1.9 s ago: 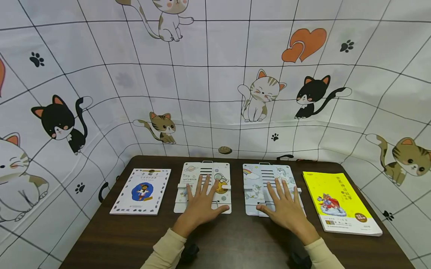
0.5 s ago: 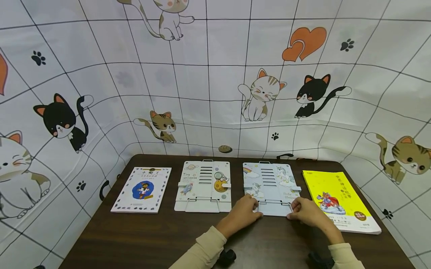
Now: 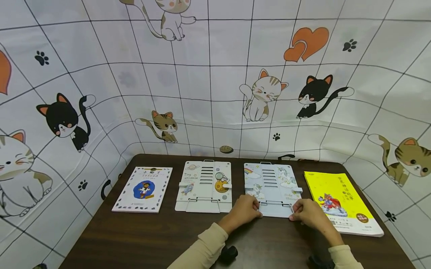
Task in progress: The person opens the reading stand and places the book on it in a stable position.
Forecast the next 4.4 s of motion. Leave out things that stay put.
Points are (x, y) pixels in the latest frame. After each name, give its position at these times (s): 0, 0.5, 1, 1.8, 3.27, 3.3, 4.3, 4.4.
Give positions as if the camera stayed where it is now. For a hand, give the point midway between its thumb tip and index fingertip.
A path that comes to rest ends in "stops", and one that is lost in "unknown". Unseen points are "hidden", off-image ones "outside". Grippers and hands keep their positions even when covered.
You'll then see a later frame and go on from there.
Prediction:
light blue unicorn reading stand: (272, 189) (272, 189) (271, 188) (271, 188) (271, 183) (270, 183) (270, 178) (270, 179)
left hand: (258, 212) (258, 213) (257, 212) (247, 179) (242, 171) (242, 171) stops
right hand: (288, 214) (289, 214) (288, 213) (292, 184) (294, 178) stops

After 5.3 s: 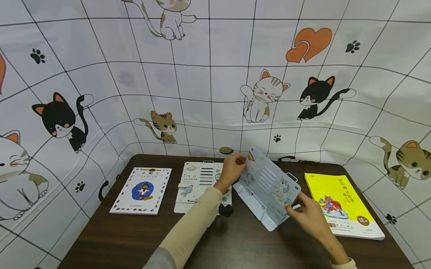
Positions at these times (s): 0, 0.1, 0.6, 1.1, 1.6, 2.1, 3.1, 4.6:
light blue unicorn reading stand: (267, 188) (265, 188) (257, 189) (259, 187) (260, 188) (261, 187) (270, 182) (270, 181)
left hand: (245, 161) (246, 160) (252, 157) (257, 186) (259, 196) (259, 198) (247, 170) (243, 166)
right hand: (283, 200) (277, 203) (255, 210) (256, 211) (263, 179) (256, 152) (291, 158) (268, 238)

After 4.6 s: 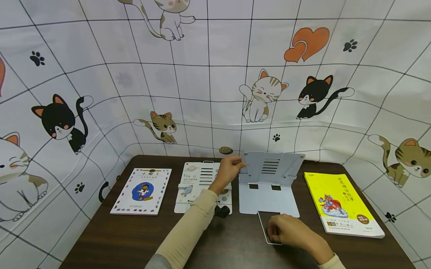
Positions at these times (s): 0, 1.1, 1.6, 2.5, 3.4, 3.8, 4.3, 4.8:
left hand: (243, 165) (244, 165) (243, 165) (245, 173) (244, 174) (243, 176) (246, 182) (259, 195)
right hand: (268, 237) (271, 221) (275, 198) (274, 201) (301, 183) (304, 175) (302, 167) (289, 154)

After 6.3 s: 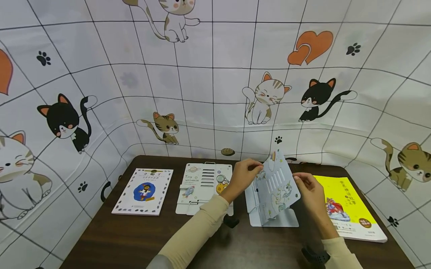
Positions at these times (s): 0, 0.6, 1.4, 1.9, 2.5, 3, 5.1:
light blue unicorn reading stand: (274, 190) (274, 189) (274, 189) (276, 184) (271, 176) stops
yellow book: (344, 207) (344, 207) (344, 207) (344, 207) (344, 207) (344, 207) (323, 215)
left hand: (260, 166) (262, 159) (259, 160) (248, 165) (243, 167) (242, 166) (294, 212)
right hand: (291, 175) (287, 200) (286, 201) (300, 185) (295, 168) (296, 167) unknown

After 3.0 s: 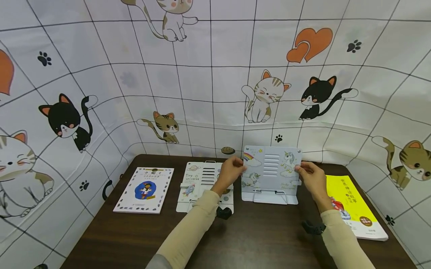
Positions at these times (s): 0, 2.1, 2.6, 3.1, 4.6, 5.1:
light blue unicorn reading stand: (271, 174) (270, 192) stops
yellow book: (346, 205) (323, 214) (322, 213) (322, 200) (288, 152) (281, 147)
left hand: (242, 165) (294, 210) (297, 215) (296, 206) (262, 161) (255, 157)

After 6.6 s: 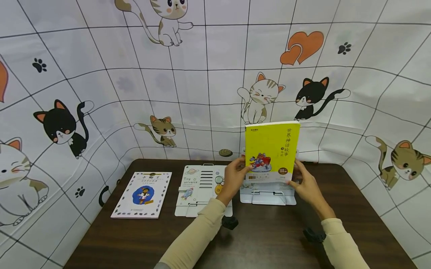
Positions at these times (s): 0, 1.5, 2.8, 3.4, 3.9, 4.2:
yellow book: (271, 153) (269, 165) stops
left hand: (249, 163) (244, 169) (235, 167) (202, 178) (186, 199) (186, 205)
right hand: (287, 168) (286, 169) (287, 168) (243, 187) (224, 206) (223, 208)

